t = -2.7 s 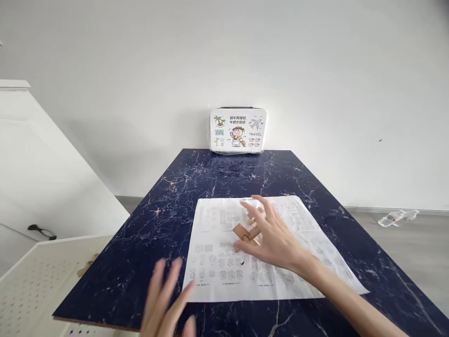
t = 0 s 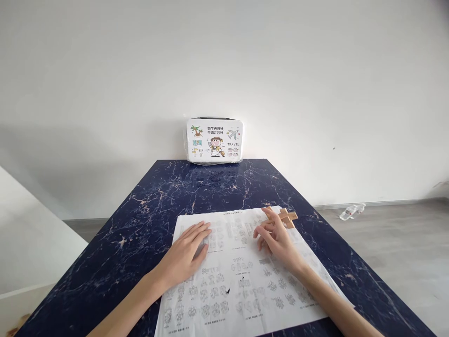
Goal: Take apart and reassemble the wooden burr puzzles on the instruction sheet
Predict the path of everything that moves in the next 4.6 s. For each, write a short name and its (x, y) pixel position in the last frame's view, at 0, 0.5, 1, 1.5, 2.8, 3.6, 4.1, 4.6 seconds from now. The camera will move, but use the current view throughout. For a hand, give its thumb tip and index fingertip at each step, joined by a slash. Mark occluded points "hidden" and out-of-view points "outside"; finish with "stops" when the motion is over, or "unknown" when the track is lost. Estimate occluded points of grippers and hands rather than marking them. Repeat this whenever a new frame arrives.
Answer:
slotted wooden puzzle slat marked 1: hidden (269, 210) (240, 224) (235, 268) (231, 253) (237, 248) (228, 256) (223, 244)
slotted wooden puzzle slat marked 2: hidden hidden (245, 229) (232, 270) (227, 262) (228, 257) (234, 245) (242, 241)
notched wooden puzzle slat marked 3: hidden hidden (249, 233) (221, 266) (214, 256) (219, 245) (229, 237) (235, 259)
left hand: (209, 246)/(214, 230) (209, 246)/(215, 231) (212, 248)/(216, 230) (236, 314)/(232, 239) (231, 307)/(226, 235) (235, 281)/(229, 249) (232, 261)/(228, 260) (217, 240)/(218, 246)
right hand: (259, 225)/(261, 211) (263, 224)/(264, 214) (248, 244)/(255, 252) (239, 283)/(256, 287) (241, 263)/(239, 263) (237, 260)/(237, 264) (238, 259)/(248, 278) (237, 267)/(241, 264)

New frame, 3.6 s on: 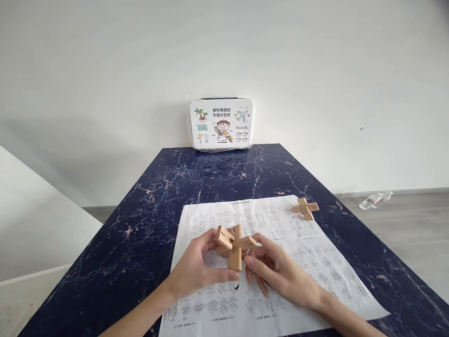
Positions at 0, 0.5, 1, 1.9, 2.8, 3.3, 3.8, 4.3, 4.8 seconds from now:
slotted wooden puzzle slat marked 1: (245, 243) (235, 251) (229, 238) (197, 216) (184, 217) stops
slotted wooden puzzle slat marked 2: (235, 253) (242, 239) (250, 235) (243, 248) (234, 258) (230, 257) (226, 257) (225, 260) (217, 280)
notched wooden puzzle slat marked 3: (224, 240) (235, 230) (242, 254) (238, 248) (232, 253) (229, 250) (228, 236) (223, 236) (216, 251)
left hand: (243, 281)/(236, 244) (239, 258)/(235, 255) (221, 235)/(223, 240) (195, 219)/(196, 220) (237, 294)/(234, 246) (236, 290)/(229, 254) (233, 270)/(218, 260) (213, 242)/(223, 243) (220, 246)/(221, 260)
right hand: (245, 257)/(245, 260) (246, 255)/(257, 275) (244, 264)/(249, 260) (243, 270)/(254, 263) (244, 270)/(257, 285) (244, 267)/(248, 277) (239, 267)/(244, 275) (241, 268)/(240, 272) (239, 278)/(236, 279)

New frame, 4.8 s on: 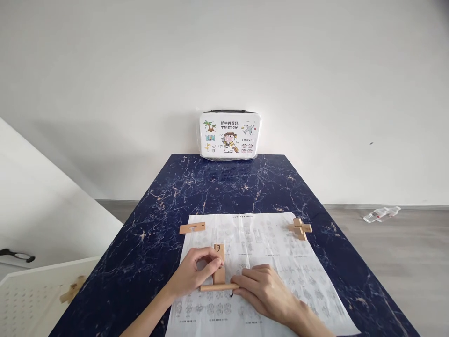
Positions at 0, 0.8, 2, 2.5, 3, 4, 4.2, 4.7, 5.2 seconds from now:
slotted wooden puzzle slat marked 2: (219, 287) (216, 296) (213, 300) (221, 293) (225, 294) (234, 264) (232, 264) (229, 266) (222, 269)
notched wooden puzzle slat marked 3: (219, 264) (218, 275) (216, 280) (221, 275) (225, 273) (211, 244) (212, 247) (212, 247) (215, 244)
left hand: (223, 261)/(223, 271) (227, 267)/(226, 273) (223, 266)/(225, 271) (225, 266)/(228, 262) (230, 270)/(232, 259) (211, 248)/(216, 237) (211, 248)/(217, 239) (213, 250)/(217, 240) (226, 277)/(231, 262)
right hand: (237, 289)/(234, 287) (233, 298)/(238, 302) (233, 301)/(236, 305) (233, 295)/(232, 296) (232, 297)/(237, 296) (243, 262)/(241, 256) (241, 265)/(237, 251) (240, 268)/(233, 255) (243, 266)/(236, 256)

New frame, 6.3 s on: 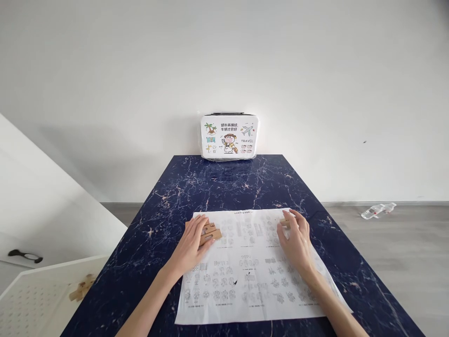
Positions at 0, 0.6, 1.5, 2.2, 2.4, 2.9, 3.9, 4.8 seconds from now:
slotted wooden puzzle slat marked 1: (189, 224) (194, 215) stops
slotted wooden puzzle slat marked 2: (210, 237) (206, 233) (200, 228) stops
notched wooden puzzle slat marked 3: (209, 228) (196, 220) stops
pale wooden cross burr puzzle: (286, 225) (272, 223) (236, 264) (234, 258) (235, 253) (233, 252) (233, 262) (233, 261)
left hand: (212, 239)/(210, 218) (210, 238)/(216, 224) (242, 286)/(242, 251) (240, 280)/(238, 246) (238, 275)/(239, 238) (236, 269)/(233, 235) (234, 275)/(237, 248) (236, 281)/(236, 248)
right hand: (281, 224)/(282, 212) (269, 227)/(270, 215) (241, 274)/(237, 254) (242, 263)/(239, 259) (241, 263)/(243, 261) (243, 263)/(242, 253) (242, 266)/(243, 268) (243, 269)/(240, 264)

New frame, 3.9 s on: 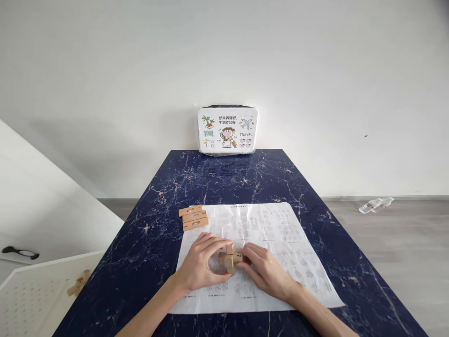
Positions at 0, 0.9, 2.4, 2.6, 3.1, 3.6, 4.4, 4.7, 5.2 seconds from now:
pale notched wooden bar: hidden hidden hidden hidden (239, 232) (217, 225) stops
pale notched wooden bar: hidden hidden hidden hidden (219, 251) (223, 250) (234, 241) (237, 240) (236, 237)
pale notched wooden bar: hidden hidden hidden hidden (226, 261) (231, 263) (231, 255) (235, 254) (223, 238)
left hand: (231, 272)/(234, 244) (232, 278)/(233, 244) (241, 280)/(237, 245) (239, 272)/(238, 244) (226, 246)/(232, 238) (230, 252)/(231, 241) (232, 261)/(235, 257) (230, 259)/(238, 255) (219, 243)/(223, 234)
right hand: (240, 262)/(240, 264) (240, 266)/(237, 261) (235, 274)/(237, 254) (238, 268)/(235, 257) (249, 240)/(248, 232) (235, 271)/(232, 259) (244, 242)/(246, 245) (245, 241)/(246, 243) (252, 236)/(249, 240)

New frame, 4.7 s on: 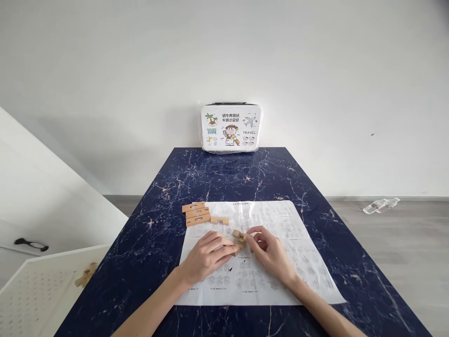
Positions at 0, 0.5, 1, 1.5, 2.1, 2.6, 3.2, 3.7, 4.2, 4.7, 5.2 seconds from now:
pale notched wooden bar: (220, 220) (220, 220) (223, 226) (230, 227) (211, 227) (197, 228) stops
pale notched wooden bar: (239, 235) (238, 232) (234, 241) (227, 245) (216, 241) (207, 238) stops
pale notched wooden bar: (236, 248) (225, 233) (229, 232) (230, 236) (215, 234) (203, 233) stops
left hand: (232, 253)/(240, 250) (221, 238)/(226, 229) (223, 236)/(226, 221) (234, 252)/(239, 228) (212, 240)/(224, 232) (223, 255)/(226, 270) stops
right hand: (247, 236)/(248, 238) (254, 231)/(251, 236) (243, 247)/(240, 240) (244, 251)/(236, 243) (246, 245)/(241, 247) stops

